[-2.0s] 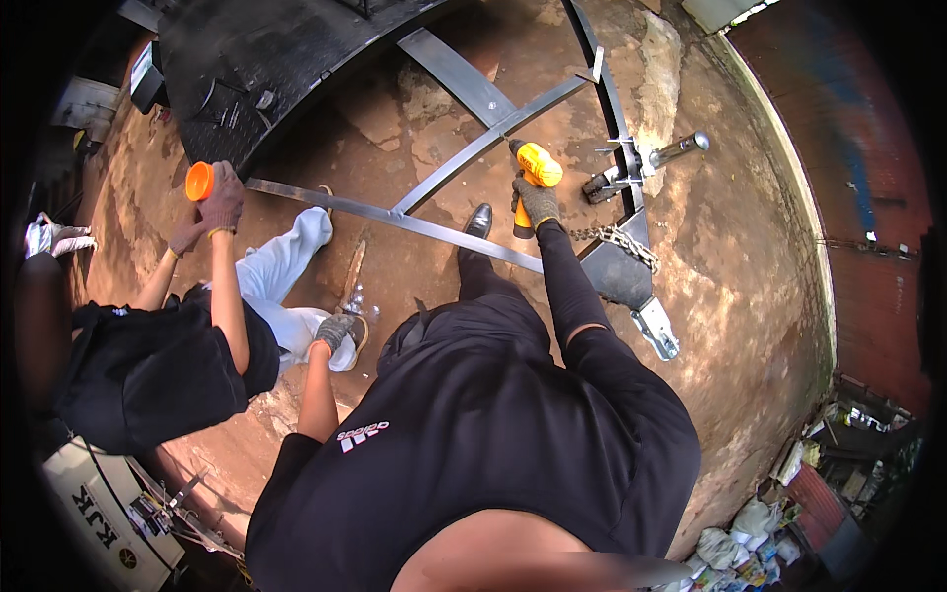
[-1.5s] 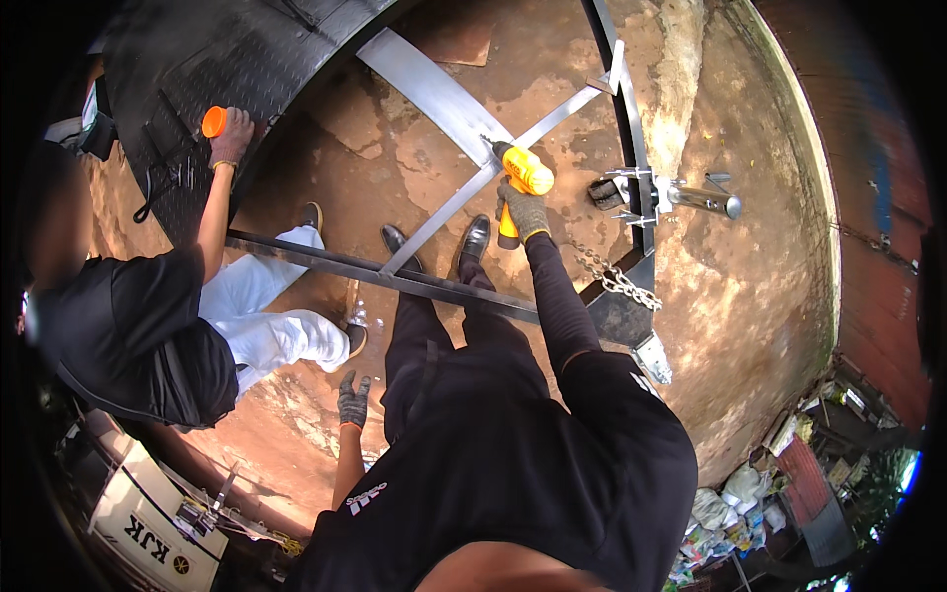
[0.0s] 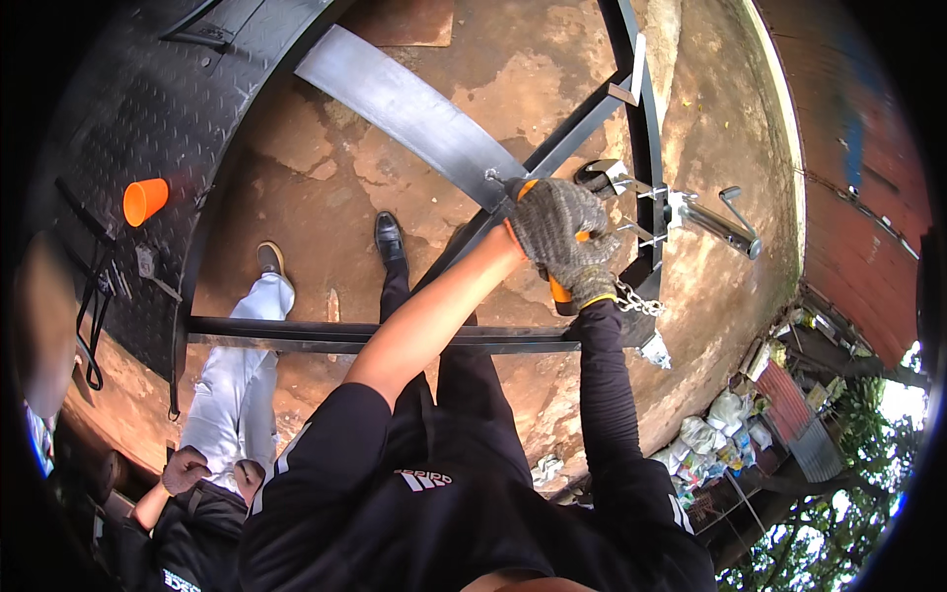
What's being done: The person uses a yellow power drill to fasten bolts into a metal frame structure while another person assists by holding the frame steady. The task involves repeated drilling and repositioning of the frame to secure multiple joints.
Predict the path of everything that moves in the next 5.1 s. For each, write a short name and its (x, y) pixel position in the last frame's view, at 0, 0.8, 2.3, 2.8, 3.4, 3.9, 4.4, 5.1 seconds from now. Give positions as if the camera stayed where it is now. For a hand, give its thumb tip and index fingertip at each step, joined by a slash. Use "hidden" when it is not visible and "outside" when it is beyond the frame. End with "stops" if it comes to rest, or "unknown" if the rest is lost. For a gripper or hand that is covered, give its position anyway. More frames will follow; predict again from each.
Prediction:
yellow power drill: (553, 234) (567, 229) (540, 188) (555, 199) (555, 201) (554, 219) (545, 205) (536, 201)
left hand: (597, 245)/(592, 230) (597, 247)/(598, 224) (371, 409)/(363, 388) (403, 430)/(401, 428) (387, 397)/(390, 394) (394, 431)/(393, 428) (392, 421)/(391, 418) (403, 430)/(404, 430)
right hand: (548, 262)/(549, 230) (551, 245)/(557, 224) (541, 205)/(533, 193) (545, 229)/(546, 224) (547, 234)/(549, 232) (543, 245)/(542, 237) (540, 234)/(539, 223) (537, 232)/(535, 225)

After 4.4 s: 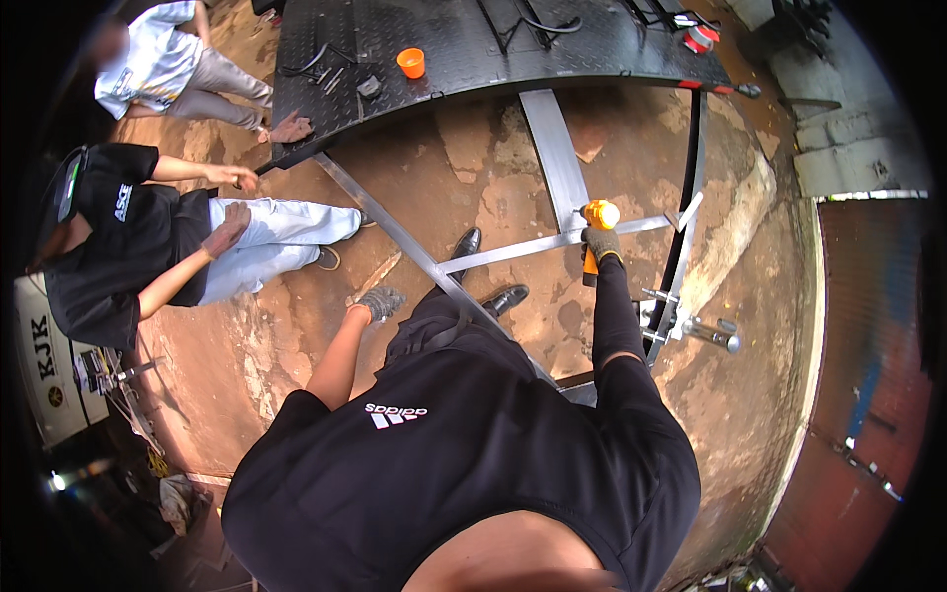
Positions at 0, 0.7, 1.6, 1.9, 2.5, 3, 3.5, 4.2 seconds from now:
left hand: (398, 299)/(395, 303) (399, 312)/(394, 321) (406, 215)/(392, 197) (426, 130)/(421, 124) (535, 185)/(540, 175) (544, 221)/(542, 218) (622, 224)/(622, 212) (631, 224)/(622, 219)
right hand: (588, 236)/(590, 234) (588, 228)/(588, 229) (589, 225)/(591, 225) (587, 221)/(593, 219) (591, 227)/(595, 229) (594, 233)/(595, 235) (595, 233)/(601, 237) (591, 257)/(602, 239)

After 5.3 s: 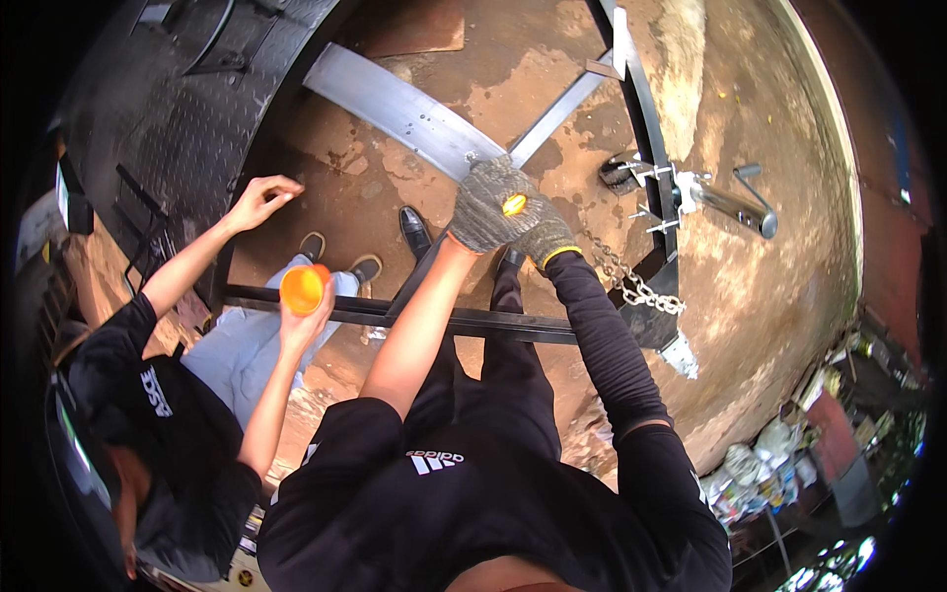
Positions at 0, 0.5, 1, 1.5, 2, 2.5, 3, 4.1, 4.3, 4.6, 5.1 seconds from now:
yellow power drill: (512, 204) (514, 206) (522, 205) (516, 191) (513, 193) (514, 190) stops
left hand: (530, 204)/(528, 186) (536, 201)/(526, 192) (538, 208)/(537, 183) (528, 179)/(522, 163) (523, 184)/(522, 173) (529, 186)/(525, 166) (542, 190)/(543, 173) (533, 186)/(543, 169) (530, 182)/(537, 165) (526, 184)/(533, 169) (530, 181)/(537, 160)
right hand: (494, 211)/(506, 189) (503, 221)/(501, 189) (514, 229)/(515, 189) (505, 215)/(511, 177) (506, 215)/(525, 175) (523, 207)/(530, 174) (526, 204)/(544, 167) (541, 192)/(551, 165) (522, 212)/(540, 164) (519, 210)/(537, 167) (519, 214)/(533, 172)

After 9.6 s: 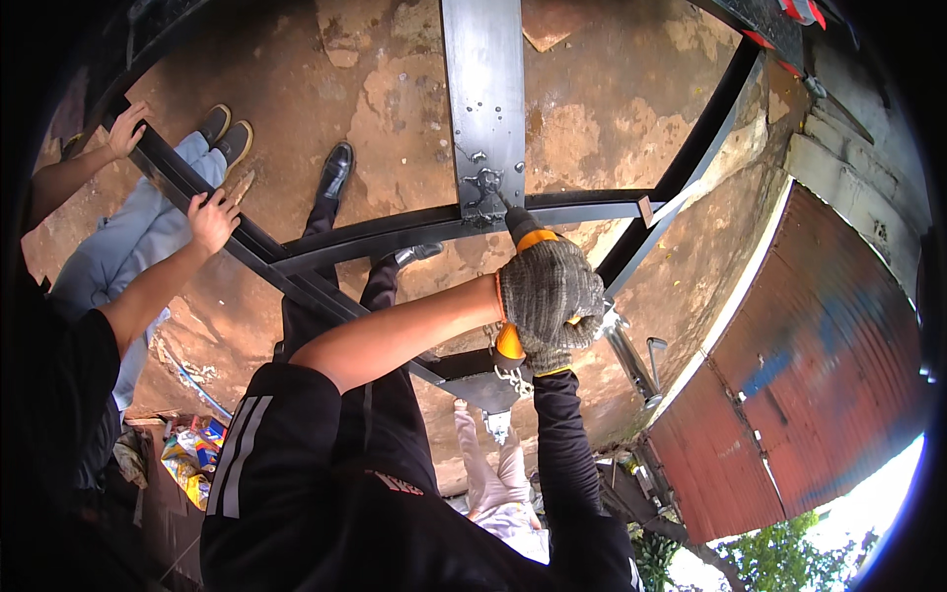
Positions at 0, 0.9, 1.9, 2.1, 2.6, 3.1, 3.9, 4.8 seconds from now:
yellow power drill: (545, 275) (545, 276) (532, 281) (521, 269) (481, 255) (482, 247) (487, 258) (514, 269)
left hand: (578, 321)/(589, 310) (581, 318)/(592, 310) (565, 315)/(578, 302) (536, 305)/(556, 293) (461, 277)/(474, 261) (454, 272)/(473, 251) (488, 284)/(502, 278) (543, 280)/(549, 294)

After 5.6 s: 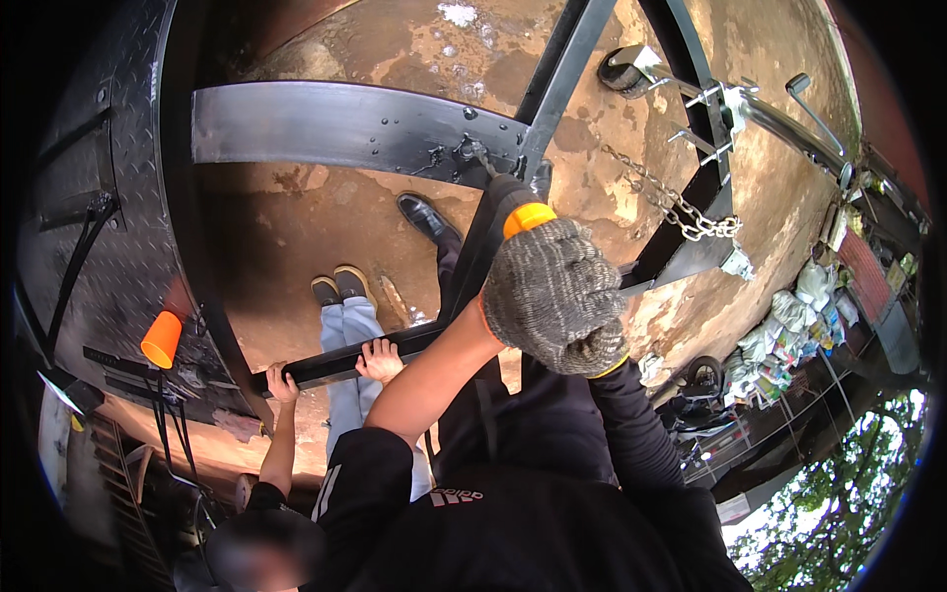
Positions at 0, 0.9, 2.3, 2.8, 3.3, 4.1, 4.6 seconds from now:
left hand: (538, 249)/(573, 236) (516, 248)/(551, 237) (580, 282)/(593, 254) (585, 297)/(601, 269) (588, 290)/(602, 258) (454, 346)/(450, 334) (536, 331)/(501, 303)
right hand: (538, 332)/(545, 275) (542, 309)/(554, 258) (522, 318)/(540, 252) (523, 333)/(535, 267) (527, 315)/(546, 256) (512, 283)/(533, 251) (525, 271)/(536, 242)

